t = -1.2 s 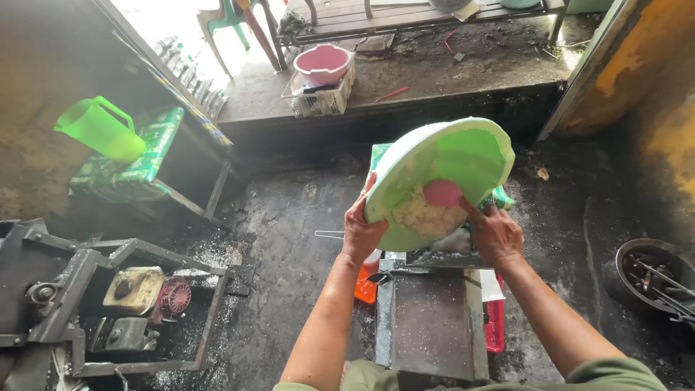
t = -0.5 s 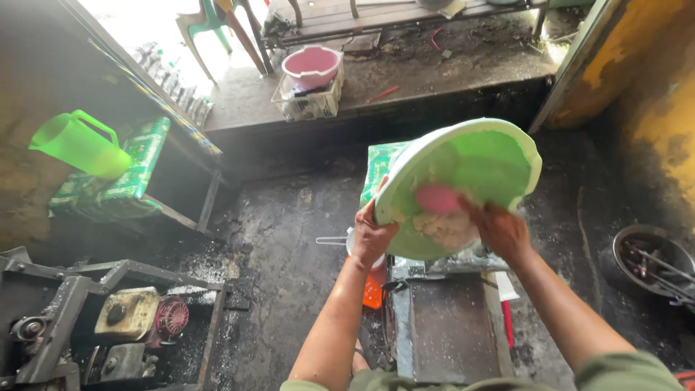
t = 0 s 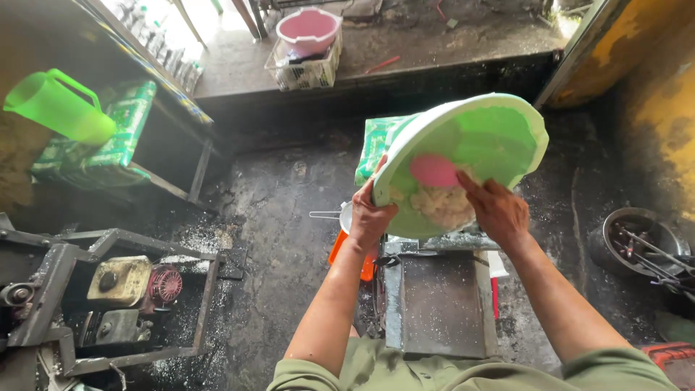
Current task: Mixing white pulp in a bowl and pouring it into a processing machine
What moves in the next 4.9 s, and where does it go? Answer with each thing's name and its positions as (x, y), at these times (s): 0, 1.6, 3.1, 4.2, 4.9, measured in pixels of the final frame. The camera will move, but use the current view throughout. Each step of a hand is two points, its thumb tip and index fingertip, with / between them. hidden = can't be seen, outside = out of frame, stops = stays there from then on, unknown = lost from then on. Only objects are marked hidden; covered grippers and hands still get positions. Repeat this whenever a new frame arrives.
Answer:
large mint green plastic basin: (460, 163) (466, 155) (488, 159) (486, 156) (493, 156)
pink plastic spoon: (445, 175) (488, 137) (495, 155) (493, 175) (519, 150)
left hand: (395, 210)/(391, 163) (416, 217)/(411, 175) (412, 209)/(425, 171) (409, 208)/(425, 172) (418, 212)/(432, 175)
right hand: (471, 193)/(459, 175) (506, 172)/(491, 146) (510, 171)/(499, 153) (512, 183)/(515, 170) (529, 178)/(524, 164)

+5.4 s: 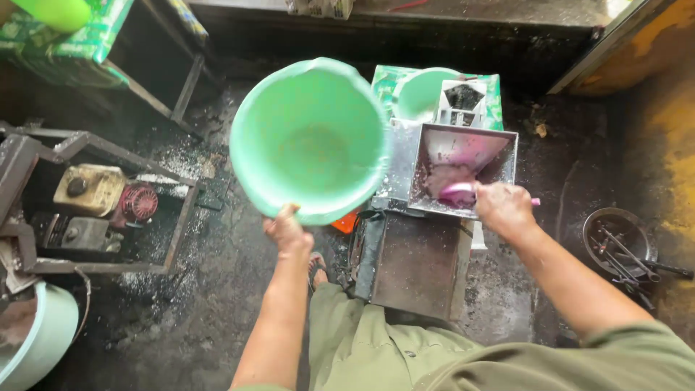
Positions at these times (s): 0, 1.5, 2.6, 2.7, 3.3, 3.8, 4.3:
large mint green plastic basin: (311, 141) (205, 321) (217, 328) (220, 324) (229, 318) (240, 302) (309, 235)
pink plastic spoon: (474, 193) (446, 184) (480, 187) (496, 177) (480, 183) (451, 197) (465, 188)
left hand: (299, 209)/(279, 197) (212, 379)/(209, 373) (227, 390)/outside (232, 387)/(229, 387) (238, 372)/(237, 372) (244, 354)/(241, 350) (282, 298)/(270, 288)
right hand: (478, 189)/(486, 208) (464, 202)/(468, 193) (480, 189)/(486, 184) (501, 181)/(501, 175) (494, 185)/(494, 187) (467, 207)/(468, 211) (470, 186)/(480, 192)

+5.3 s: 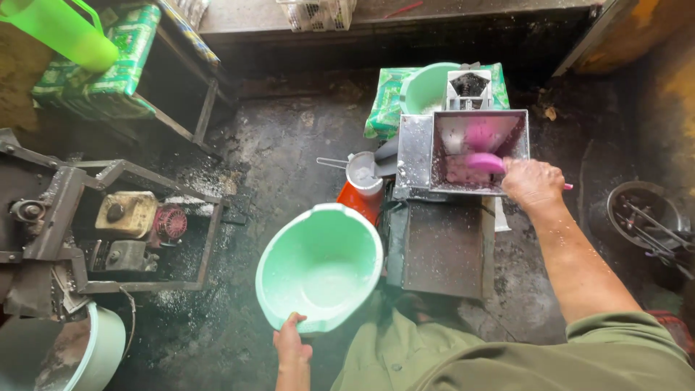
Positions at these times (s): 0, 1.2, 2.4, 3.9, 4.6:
large mint green plastic basin: (319, 268) (294, 243) (338, 215) (183, 376) (205, 371)
pink plastic spoon: (501, 166) (423, 257) (483, 161) (409, 247) (405, 249)
left hand: (303, 316)/(282, 320) (286, 288)/(273, 296) (319, 263)/(306, 262) outside outside
right hand: (511, 158)/(523, 179) (431, 275)/(431, 267) (491, 166)/(487, 164) (423, 277)/(424, 249) (422, 278)/(425, 249)

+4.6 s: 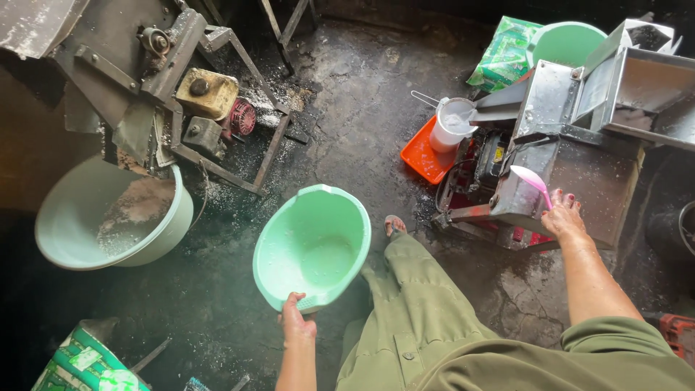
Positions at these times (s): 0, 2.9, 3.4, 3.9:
large mint green plastic basin: (312, 249) (264, 340) (287, 305) (325, 289)
left hand: (303, 297)/(287, 302) (274, 384)/(260, 389) (288, 352)/(274, 349) (323, 333)/(309, 332)

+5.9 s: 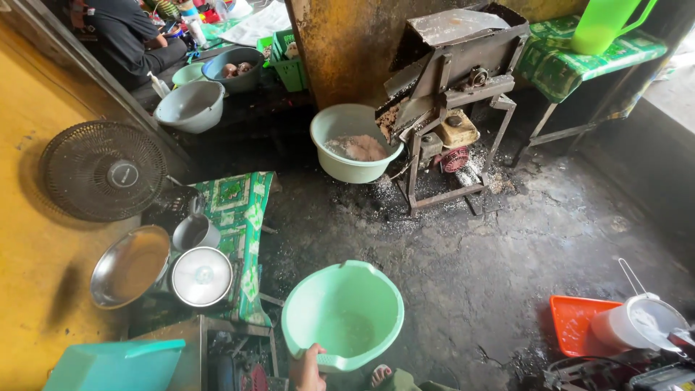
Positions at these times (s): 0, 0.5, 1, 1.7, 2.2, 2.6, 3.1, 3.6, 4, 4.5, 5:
large mint green plastic basin: (342, 316) (328, 274) (363, 260) (498, 198) (558, 167) (592, 142) (615, 162) (649, 189) (635, 189) (644, 181) (595, 163)
pink plastic spoon: hidden hidden hidden outside outside (630, 355) outside outside outside outside outside
left hand: (321, 351)/(304, 345) (306, 303)/(293, 294) (340, 279)/(330, 279) (471, 201)/(449, 198) (527, 167)/(521, 165) (563, 138)/(556, 137) (587, 156)/(574, 156) (612, 185)/(604, 181) (603, 186)/(591, 183) (606, 176)/(594, 173) (567, 159)/(554, 157)

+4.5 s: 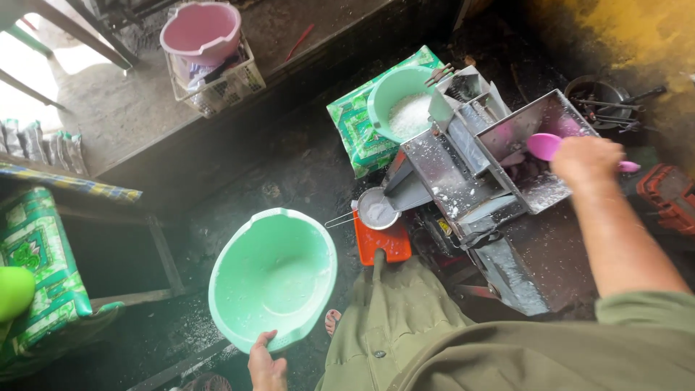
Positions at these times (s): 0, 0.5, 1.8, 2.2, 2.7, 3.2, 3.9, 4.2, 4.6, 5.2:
large mint green plastic basin: (273, 280) (243, 314) (156, 249) (139, 181) (182, 61) (272, 45) (326, 29) (336, 17) stops
pink plastic spoon: (559, 151) (548, 176) (315, 190) (312, 169) (301, 187) (350, 185) (360, 196) (329, 207) (332, 165) (297, 204)
left hand: (276, 334)/(267, 333) (246, 361)/(238, 364) (151, 305)/(153, 287) (131, 210)/(132, 216) (142, 82)/(149, 83) (230, 63)/(228, 59) (291, 28)/(290, 27) (295, 21)/(300, 16) (298, 10)/(299, 7) (298, 8)/(299, 7)
right hand: (570, 159)/(580, 162) (560, 199)/(563, 186) (322, 199)/(323, 203) (317, 172)/(319, 175) (296, 201)/(295, 204) (337, 195)/(341, 197) (347, 201)/(345, 204) (318, 211)/(320, 214) (316, 171)/(314, 174) (285, 203)/(287, 209)

